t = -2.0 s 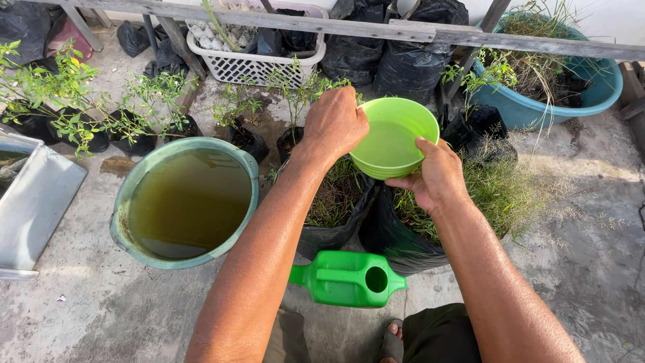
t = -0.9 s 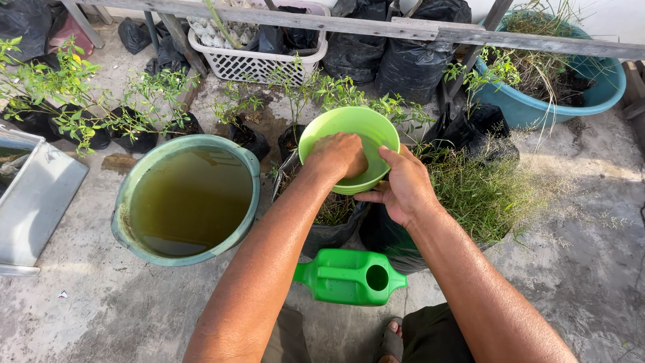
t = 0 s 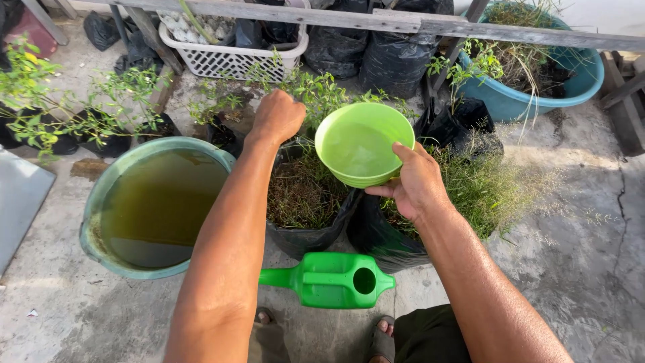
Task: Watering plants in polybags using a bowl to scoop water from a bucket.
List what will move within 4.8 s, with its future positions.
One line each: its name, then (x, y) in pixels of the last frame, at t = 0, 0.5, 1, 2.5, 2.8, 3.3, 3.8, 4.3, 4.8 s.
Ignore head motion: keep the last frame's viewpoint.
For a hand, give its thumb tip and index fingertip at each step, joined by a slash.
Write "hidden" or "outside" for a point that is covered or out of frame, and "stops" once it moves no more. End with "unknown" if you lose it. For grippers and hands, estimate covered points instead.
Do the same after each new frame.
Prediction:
lime green plastic bowl: (365, 144) (395, 127) (411, 127) (364, 148) (368, 144) (387, 137) (386, 134) (382, 139) (328, 156)
left hand: (297, 106)/(289, 113) (329, 98)/(323, 116) (350, 100)/(343, 116) (301, 131)/(293, 139) (301, 117)/(291, 125) (325, 111)/(318, 123) (337, 133)/(324, 141) (366, 121)/(354, 125) (341, 163)/(339, 159)
right hand: (399, 143)/(389, 133) (430, 131)/(419, 122) (447, 133)/(436, 123) (397, 149)/(386, 140) (402, 146)/(393, 143) (420, 141)/(409, 133) (419, 139)/(408, 130) (410, 142)/(400, 134) (364, 157)/(353, 146)

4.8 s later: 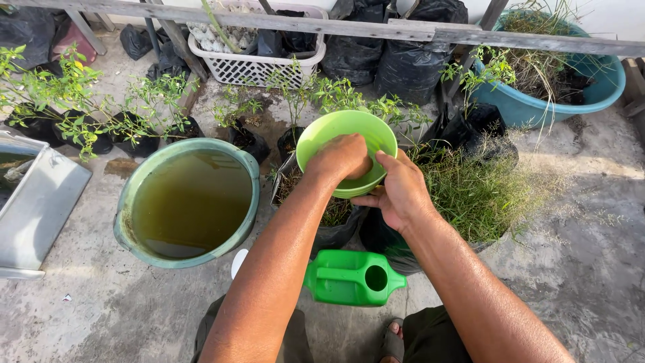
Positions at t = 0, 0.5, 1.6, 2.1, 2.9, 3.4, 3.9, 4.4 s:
lime green plastic bowl: (347, 153) (372, 150) (425, 135) (408, 135) (400, 137) (387, 149) (353, 164) (345, 176)
left hand: (358, 161)/(356, 158) (337, 112)/(327, 119) (379, 130)/(370, 140) (335, 149)/(328, 153) (312, 152)/(307, 156) (315, 153)/(311, 156) (347, 155)/(338, 151) (341, 162)/(335, 168)
right hand: (381, 154)/(371, 145) (405, 149)/(396, 140) (456, 140)/(446, 131) (440, 141)/(430, 133) (433, 143)/(423, 132) (416, 156)/(408, 144) (380, 171)/(374, 157) (373, 179)/(366, 169)

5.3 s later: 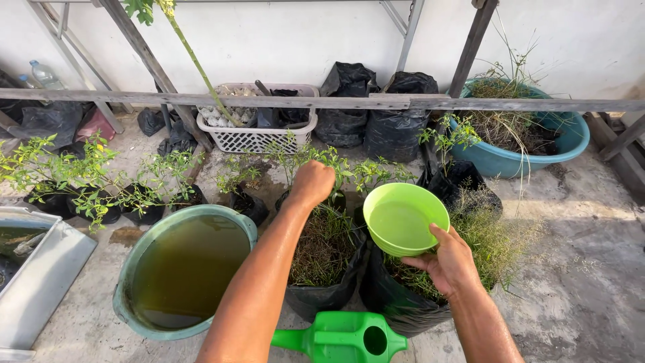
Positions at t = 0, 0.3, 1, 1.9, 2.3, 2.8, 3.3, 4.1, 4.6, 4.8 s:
lime green plastic bowl: (406, 219) (401, 213) (385, 212) (333, 241) (344, 243) (376, 224) (363, 236) (313, 273) (307, 284) (307, 282)
left hand: (328, 177)/(323, 188) (316, 163)/(313, 178) (341, 186)/(332, 200) (339, 232)/(332, 235) (308, 187)/(303, 196) (339, 178)/(333, 188) (372, 225)/(364, 222) (310, 192)/(303, 194) (355, 179)/(344, 184) (350, 171)/(341, 176)
right hand: (434, 225)/(426, 214) (430, 219)/(420, 211) (414, 217)/(404, 207) (361, 242)/(352, 233) (372, 243)/(365, 233) (404, 229)/(397, 220) (390, 239)/(383, 227) (343, 269)/(335, 259) (333, 278)/(327, 268) (335, 277)/(329, 266)

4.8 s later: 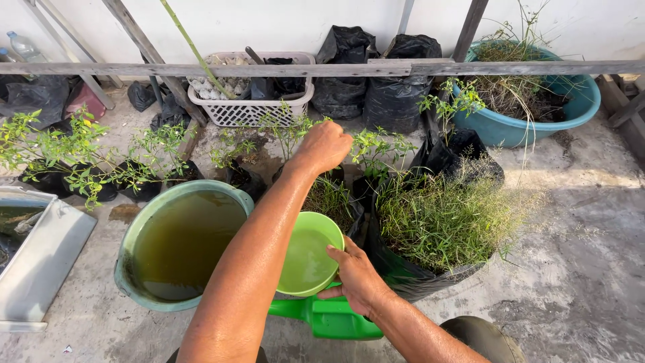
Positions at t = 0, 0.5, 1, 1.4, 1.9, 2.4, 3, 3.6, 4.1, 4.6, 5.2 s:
lime green plastic bowl: (302, 253) (312, 242) (320, 231) (310, 243) (309, 246) (307, 248) (317, 237) (318, 235) (316, 239) (319, 238) (309, 249)
left hand: (345, 138)/(336, 144) (329, 178)/(318, 183) (324, 238)/(321, 232) (331, 186)/(325, 190) (358, 149)/(350, 148) (319, 159)/(312, 163) (335, 203)/(328, 204) (336, 232)/(327, 233) (339, 148)/(327, 162) (362, 151)/(348, 162) (311, 169)/(303, 172)
right hand: (330, 247)/(324, 236) (339, 237)/(334, 226) (348, 231)/(345, 220) (338, 240)/(333, 229) (336, 241)/(332, 231) (336, 242)/(333, 229) (344, 236)/(341, 224) (347, 235)/(342, 223) (345, 236)/(340, 224) (345, 236)/(341, 223) (338, 244)/(335, 230)

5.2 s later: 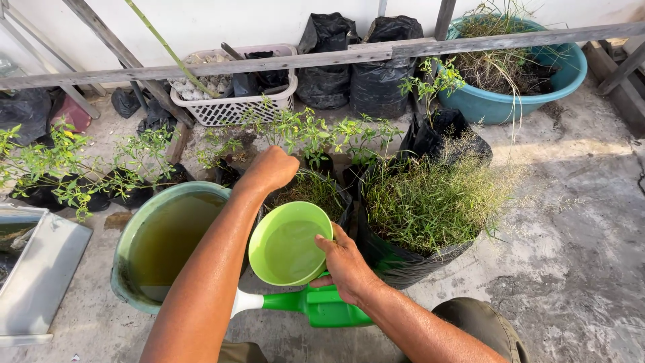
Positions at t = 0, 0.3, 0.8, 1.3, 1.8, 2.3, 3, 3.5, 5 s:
lime green plastic bowl: (291, 244) (294, 240) (300, 231) (299, 233) (297, 239) (294, 244) (292, 244) (301, 232) (290, 256)
left hand: (291, 163)/(284, 167) (311, 145)/(306, 164) (305, 232)/(301, 229) (304, 198)/(297, 212) (320, 135)/(314, 142) (314, 167)/(307, 178) (279, 153)/(270, 157) (301, 223)/(298, 220) (331, 139)/(327, 143)
right hand: (319, 236)/(318, 222) (321, 234)/(319, 221) (328, 230)/(325, 216) (327, 232)/(322, 220) (321, 236)/(317, 224) (319, 239)/(314, 227) (319, 239)/(315, 226) (327, 232)/(323, 219) (315, 253)/(310, 240)

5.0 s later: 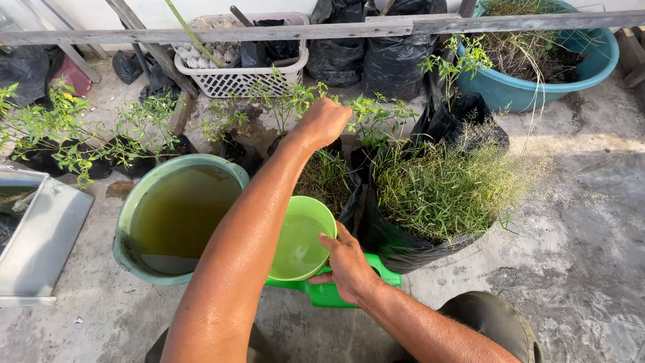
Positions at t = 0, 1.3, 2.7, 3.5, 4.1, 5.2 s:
lime green plastic bowl: (295, 238) (285, 246) (287, 251) (289, 252) (307, 219) (377, 197)
left hand: (344, 119)/(339, 123) (292, 183)/(288, 194) (324, 140)/(311, 156) (326, 121)/(321, 136) (316, 181)/(313, 179) (387, 158)/(376, 177)
right hand: (322, 236)/(317, 223) (314, 244)/(314, 228) (312, 249)/(310, 233) (314, 249)/(313, 231) (332, 224)/(327, 211) (410, 203)/(400, 189)

